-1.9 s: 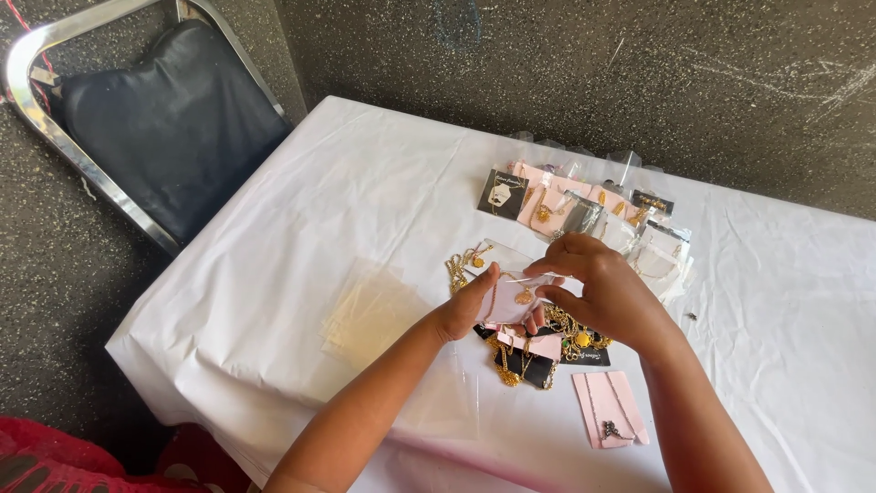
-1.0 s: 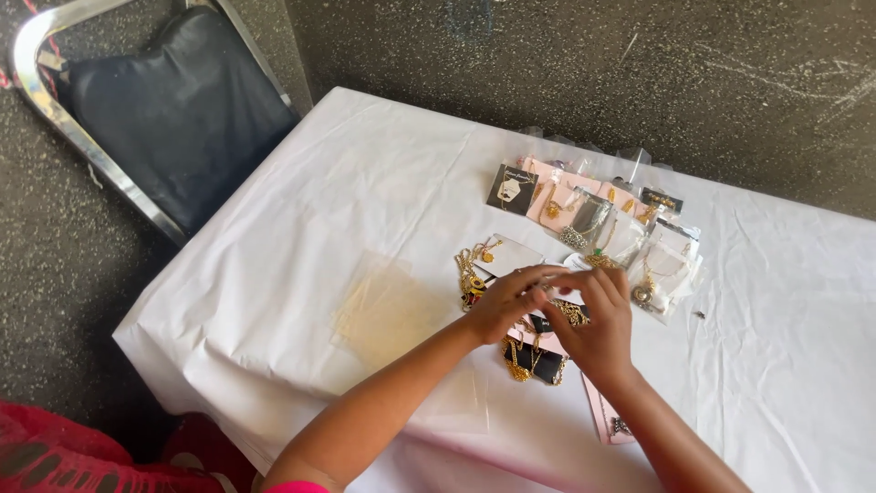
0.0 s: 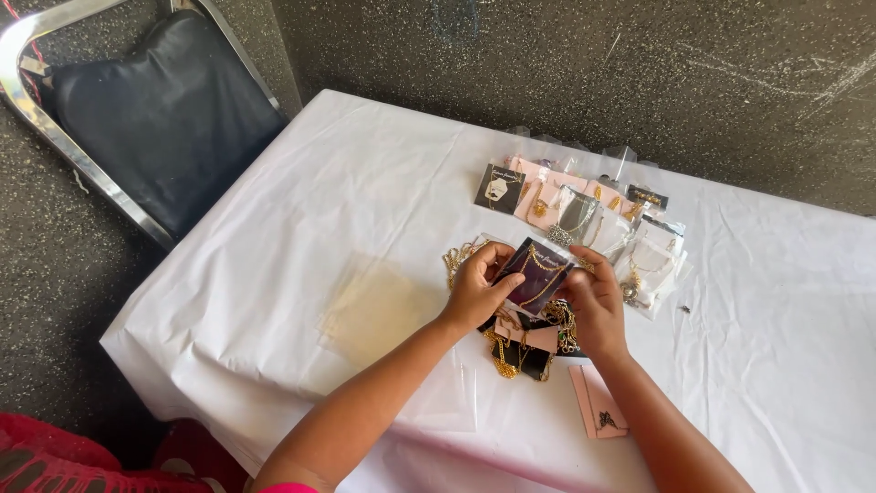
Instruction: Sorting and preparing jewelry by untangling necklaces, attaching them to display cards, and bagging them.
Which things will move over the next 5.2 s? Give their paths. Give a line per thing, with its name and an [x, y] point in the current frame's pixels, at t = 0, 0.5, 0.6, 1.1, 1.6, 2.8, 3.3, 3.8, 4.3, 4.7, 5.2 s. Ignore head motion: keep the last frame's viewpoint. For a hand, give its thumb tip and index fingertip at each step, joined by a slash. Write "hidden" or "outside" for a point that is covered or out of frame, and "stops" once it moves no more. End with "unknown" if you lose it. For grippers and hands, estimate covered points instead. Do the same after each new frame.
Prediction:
white card with gold pendant necklace: [534, 275] [544, 267] [533, 266] [549, 273] [661, 283] [640, 275] stops
clear plastic bag: hidden hidden hidden hidden hidden hidden hidden hidden [353, 313] [355, 310] [538, 264]
left hand: [523, 275]/[520, 258] [538, 284]/[538, 252] [532, 281]/[532, 262] [527, 271]/[531, 252] [517, 269]/[521, 281] [530, 298]/[511, 316] [516, 281]/[500, 301] [515, 282]/[507, 303] [518, 289]/[510, 308] [518, 286]/[511, 303] [500, 261]/[515, 271]
right hand: [577, 275]/[574, 251] [544, 288]/[549, 276] [540, 290]/[532, 278] [576, 278]/[583, 247] [686, 297]/[698, 283] [632, 291]/[652, 267] [450, 424]/[441, 405] [372, 334]/[363, 318] [332, 288]/[329, 281] [330, 261]/[329, 260] [582, 252]/[585, 256]

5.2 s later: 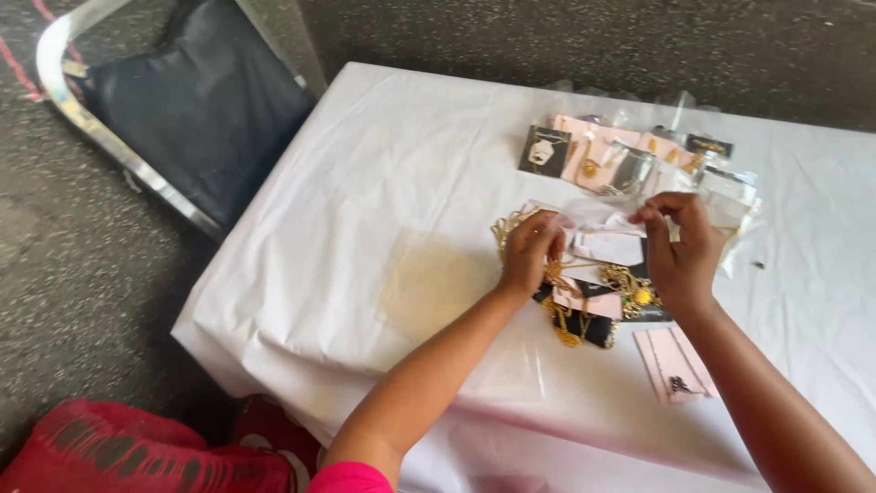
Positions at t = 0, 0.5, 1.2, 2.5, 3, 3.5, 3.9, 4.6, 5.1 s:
pink card with butterfly necklace: [673, 363] [673, 363] [673, 363] [717, 192] [734, 204] [701, 205] [677, 214] [661, 226] [662, 229]
clear plastic bag: [600, 222] [631, 242] [601, 250] [598, 250] stops
left hand: [557, 221]/[572, 231] [615, 257]/[608, 240] [591, 229]/[593, 233] [594, 236]/[601, 227] [594, 236]/[600, 228] [592, 232]/[598, 222] [590, 227]/[599, 223] [595, 237]/[603, 230] [595, 239]/[604, 227]
right hand: [650, 206]/[654, 211] [664, 239]/[665, 226] [696, 237]/[721, 201] [741, 191]/[761, 195] [762, 203]/[781, 213] [723, 205]/[745, 211] [701, 211]/[710, 207] [689, 220]/[698, 215] [683, 225]/[692, 219]

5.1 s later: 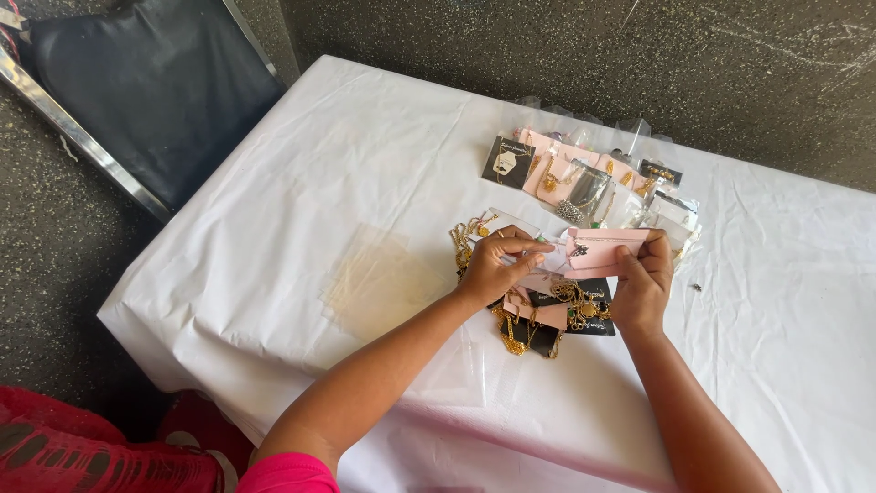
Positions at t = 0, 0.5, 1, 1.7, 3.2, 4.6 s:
pink card with butterfly necklace: [606, 252] [592, 254] [587, 256] [584, 259] [604, 240] [589, 248]
left hand: [542, 257]/[551, 246] [544, 259]/[553, 260] [541, 255]/[551, 254] [544, 259]/[548, 248] [529, 236]/[532, 246] [531, 233]/[535, 236]
right hand: [626, 250]/[634, 244] [609, 246]/[618, 243] [605, 248]/[609, 246] [603, 247]/[607, 245] [621, 242]/[634, 242] [603, 246]/[614, 247]

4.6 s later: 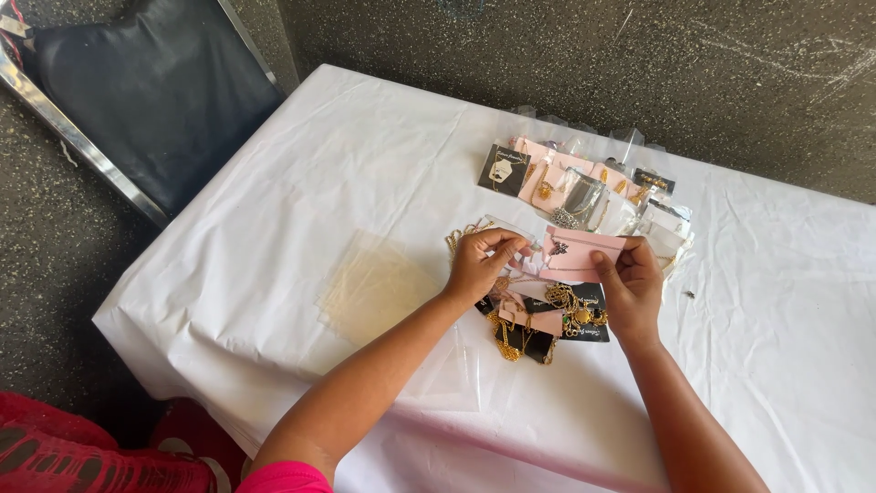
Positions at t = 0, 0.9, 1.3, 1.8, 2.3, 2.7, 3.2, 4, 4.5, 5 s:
pink card with butterfly necklace: [583, 255] [564, 268] [570, 278] [567, 296] [565, 304] [565, 307] [567, 308] [568, 308] [571, 307] [565, 315]
clear plastic bag: [524, 270] [517, 276] [522, 286] [524, 292] [525, 296] [525, 299] [526, 300] [527, 304] [528, 305] [526, 314]
left hand: [526, 240]/[530, 243] [524, 246]/[527, 245] [532, 261]/[536, 258] [531, 265]/[536, 262] [531, 270]/[536, 266] [533, 271]/[538, 268] [535, 271]/[540, 268] [546, 279]/[539, 284] [537, 290]/[546, 281] [542, 299]/[551, 291]
right hand: [597, 253]/[608, 254] [576, 266]/[585, 258] [575, 269]/[577, 267] [579, 284]/[559, 262] [559, 281]/[550, 270] [557, 281]/[551, 276] [560, 282]/[555, 280] [559, 283]/[560, 276] [562, 284]/[567, 266] [568, 289]/[560, 258]

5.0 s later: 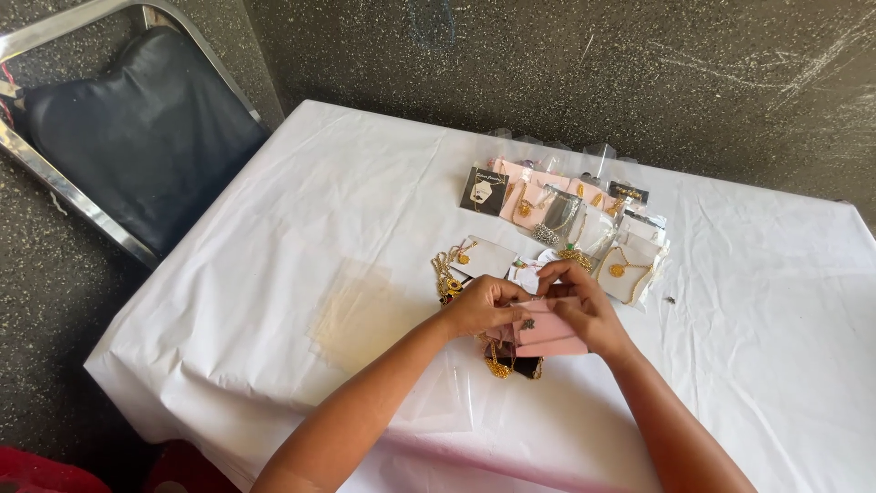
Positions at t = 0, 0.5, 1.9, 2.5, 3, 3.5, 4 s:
pink card with butterfly necklace: [550, 329] [529, 278] [544, 278] [522, 316] [520, 296] [571, 232] [497, 196]
clear plastic bag: [513, 330] [513, 300] [520, 303] [517, 321] [517, 302] [565, 238] [493, 200]
left hand: [528, 314]/[535, 306] [512, 277]/[516, 267] [515, 278]/[520, 267] [524, 287]/[522, 282] [510, 270]/[506, 267] [468, 248]/[471, 229] [441, 245]/[448, 224]
right hand: [551, 303]/[541, 274] [553, 286]/[548, 253] [566, 276]/[566, 252] [540, 288]/[532, 285] [527, 315]/[521, 288] [586, 239]/[584, 233] [509, 199]/[517, 194]

